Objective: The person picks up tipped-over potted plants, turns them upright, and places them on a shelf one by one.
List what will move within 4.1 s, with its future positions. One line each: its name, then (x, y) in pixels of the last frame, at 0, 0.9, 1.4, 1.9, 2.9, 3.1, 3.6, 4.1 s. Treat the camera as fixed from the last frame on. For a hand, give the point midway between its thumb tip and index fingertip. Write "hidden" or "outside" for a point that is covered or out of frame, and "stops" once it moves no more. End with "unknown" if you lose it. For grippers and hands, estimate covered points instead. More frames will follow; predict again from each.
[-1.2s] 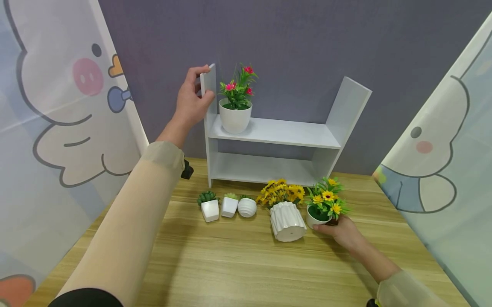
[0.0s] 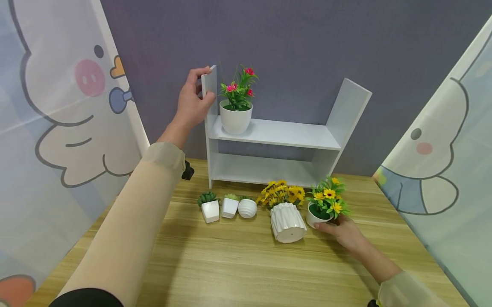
small smooth white pot with yellow flowers and green leaves: (323, 206) (323, 181) (313, 167) (303, 155) (284, 119) (284, 116) (280, 108) (278, 112)
right hand: (324, 218) (321, 195) (311, 187) (301, 176) (281, 140) (281, 135) (280, 125) (281, 125)

